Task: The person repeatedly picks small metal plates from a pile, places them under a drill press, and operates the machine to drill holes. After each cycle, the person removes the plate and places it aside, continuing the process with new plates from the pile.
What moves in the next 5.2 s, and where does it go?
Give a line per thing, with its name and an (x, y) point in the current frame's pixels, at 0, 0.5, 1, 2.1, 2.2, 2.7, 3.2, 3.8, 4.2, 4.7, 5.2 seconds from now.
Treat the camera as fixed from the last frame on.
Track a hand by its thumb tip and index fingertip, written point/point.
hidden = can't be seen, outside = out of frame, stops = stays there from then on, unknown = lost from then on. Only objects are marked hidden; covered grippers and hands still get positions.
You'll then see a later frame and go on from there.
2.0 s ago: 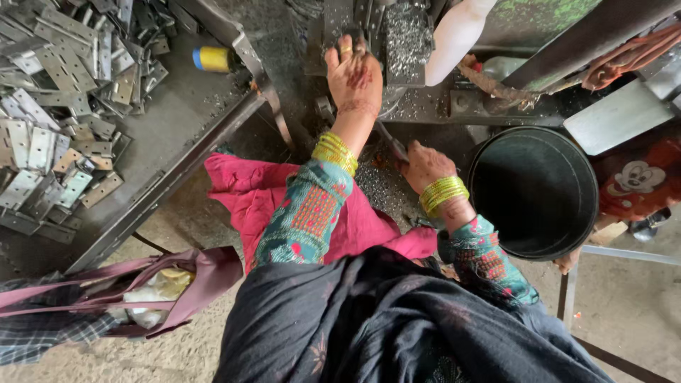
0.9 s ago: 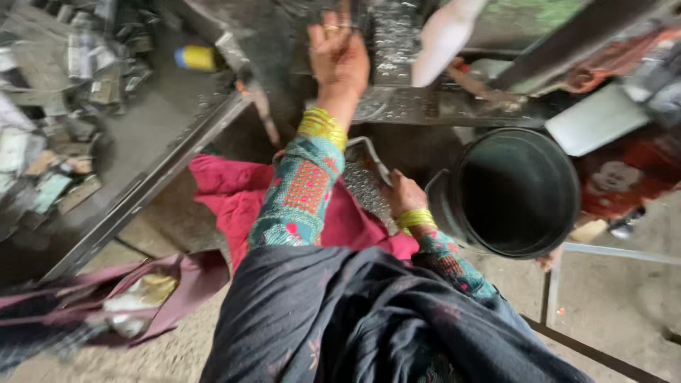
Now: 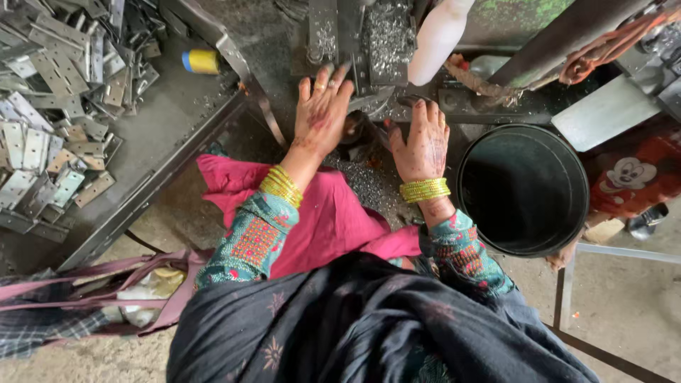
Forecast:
bent metal drill press lever: (376, 128) (375, 132) (377, 162) (377, 159) (377, 165) (379, 160) (381, 152) (378, 158) (380, 130) (334, 111) (346, 112)
steel hinge plate: hidden hidden hidden hidden hidden hidden hidden hidden hidden (195, 128) (333, 66)
left hand: (343, 100)/(350, 82) (355, 75)/(353, 80) (318, 43)/(325, 26) (318, 48)/(318, 37) (319, 48)/(322, 39) (329, 58)/(327, 40) (345, 43)/(340, 26) (347, 28)/(343, 6) (169, 159)/(163, 151) (184, 142)/(184, 129) (330, 85)/(336, 68)
right hand: (393, 128)/(412, 99) (387, 139)/(403, 120) (375, 176)/(391, 172) (382, 182)/(392, 176) (380, 183)/(390, 178) (379, 175)/(393, 173) (382, 175)/(394, 171) (386, 181)/(396, 177) (405, 132)/(417, 122) (331, 136)/(333, 128) (362, 121)/(375, 85)

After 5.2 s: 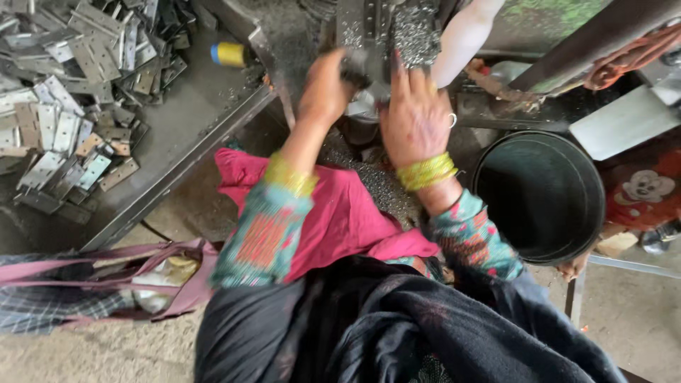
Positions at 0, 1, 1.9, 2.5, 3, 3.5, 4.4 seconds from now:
bent metal drill press lever: (368, 111) (399, 146) (399, 152) (397, 116) (398, 118) (397, 120) (392, 159)
steel hinge plate: (356, 66) (368, 32) (362, 8) (368, 52) (375, 54) (369, 55) (370, 31)
left hand: (352, 84)/(360, 67) (369, 59)/(370, 36) (369, 50)/(363, 51) (374, 95)/(370, 60) (378, 75)/(373, 72) (348, 72)/(353, 51) (369, 69)/(364, 59)
right hand: (384, 121)/(399, 85) (401, 169)/(413, 159) (403, 177)/(415, 168) (415, 118)/(432, 98) (414, 121)/(425, 103) (406, 128)/(416, 109) (397, 175)/(410, 176)

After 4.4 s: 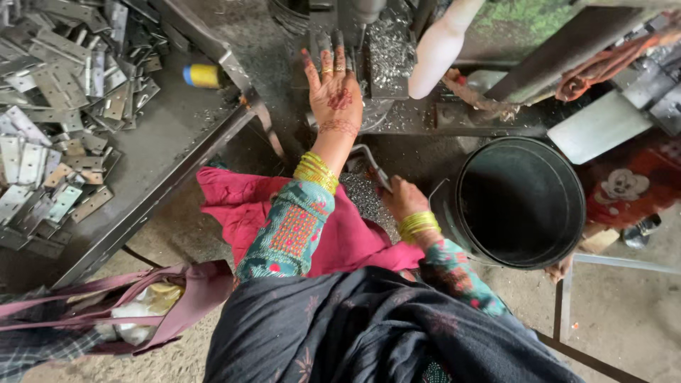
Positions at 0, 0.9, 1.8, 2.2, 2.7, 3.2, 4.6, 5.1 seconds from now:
bent metal drill press lever: (376, 170) (380, 165) (374, 128) (384, 154) (379, 166) (379, 166) (379, 174) (381, 135)
steel hinge plate: (345, 47) (336, 28) hidden hidden hidden hidden hidden hidden
steel hinge plate: hidden hidden (58, 188) (139, 165) (346, 68) (345, 51) (333, 11) (350, 90)
left hand: (346, 85)/(341, 75) (349, 62)/(341, 42) (82, 204)/(31, 185) (135, 170)/(134, 154) (347, 91)/(346, 61) (349, 77)/(346, 64) (346, 57)/(345, 49) (357, 124)/(360, 96)
right hand: (381, 186)/(394, 187) (384, 190)/(397, 185) (405, 107)/(411, 99) (384, 168)/(404, 148) (381, 191)/(395, 172) (380, 188)/(393, 178) (378, 190)/(389, 184) (398, 131)/(412, 112)

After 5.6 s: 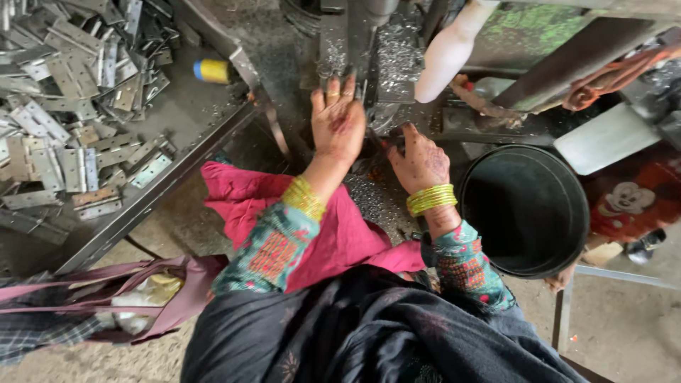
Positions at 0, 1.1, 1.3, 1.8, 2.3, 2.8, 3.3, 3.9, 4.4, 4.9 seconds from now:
bent metal drill press lever: (378, 140) (383, 163) (381, 179) (381, 174) (384, 140) (372, 121) (380, 161) stops
steel hinge plate: (353, 77) (348, 35) (350, 35) (346, 23) hidden hidden hidden hidden hidden hidden
steel hinge plate: hidden hidden hidden hidden (154, 151) (135, 149) (187, 121) (358, 61) (357, 50) (359, 45)
left hand: (359, 95)/(361, 86) (327, 62)/(330, 41) (356, 70)/(348, 48) (360, 57)/(356, 42) (150, 159)/(137, 145) (145, 166)/(121, 151) (183, 126)/(176, 104) (362, 107)/(357, 96) (360, 97)/(357, 82) (361, 86)/(355, 66)
right hand: (390, 149)/(405, 128) (388, 185)/(402, 180) (379, 194)/(392, 190) (385, 201)/(397, 197) (402, 131)/(418, 121) (385, 110)/(398, 94) (380, 190)/(394, 165) (376, 177)/(399, 160) (383, 181)/(399, 160) (383, 181)/(399, 161)

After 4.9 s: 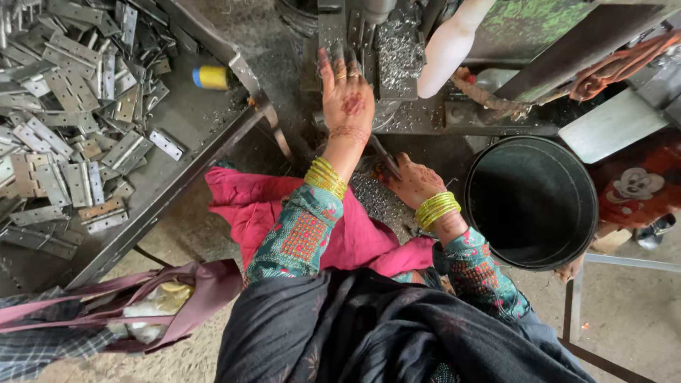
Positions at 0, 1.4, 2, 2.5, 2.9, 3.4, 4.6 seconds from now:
bent metal drill press lever: (385, 157) (385, 168) (386, 177) (386, 174) (394, 132) (390, 144) (388, 166)
steel hinge plate: (356, 45) (350, 49) (349, 32) (339, 12) (356, 75) (355, 65) (358, 56)
left hand: (361, 86)/(353, 67) (356, 80)/(357, 65) (357, 65)/(353, 40) (352, 56)/(349, 65) (359, 115)/(359, 89) (359, 88)/(359, 77) (359, 84)/(353, 76)
right hand: (386, 180)/(402, 159) (389, 191)/(401, 188) (389, 196)/(401, 187) (383, 195)/(396, 191) (402, 136)/(419, 107) (405, 139)/(419, 115) (391, 183)/(404, 181)

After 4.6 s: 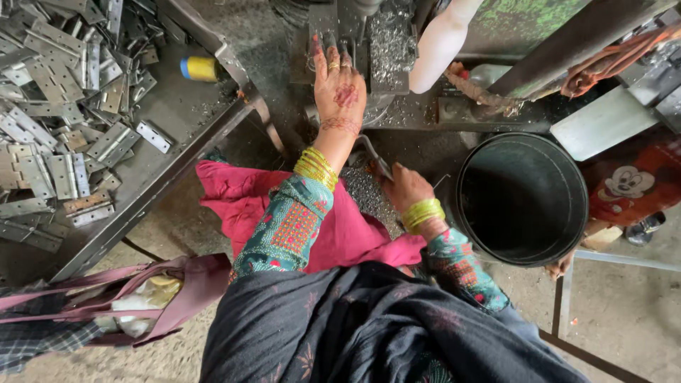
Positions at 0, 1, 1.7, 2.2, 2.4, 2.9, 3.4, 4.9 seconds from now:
bent metal drill press lever: (378, 160) (376, 152) (337, 159) (337, 159) (337, 159) (382, 158) (376, 161) (376, 172)
steel hinge plate: (348, 47) (348, 50) (340, 105) (317, 133) (320, 132) (347, 68) (343, 35) (337, 14)
left hand: (349, 76)/(344, 68) (345, 76)/(348, 53) (314, 118)/(311, 104) (305, 136)/(306, 105) (302, 139)/(308, 106) (354, 99)/(352, 77) (345, 68)/(343, 41) (341, 48)/(338, 51)
right hand: (382, 177)/(395, 176) (389, 173)/(399, 167) (364, 114)/(363, 97) (342, 132)/(342, 114) (344, 126)/(347, 113) (390, 182)/(401, 167) (378, 185)/(390, 174) (378, 188)/(391, 178)

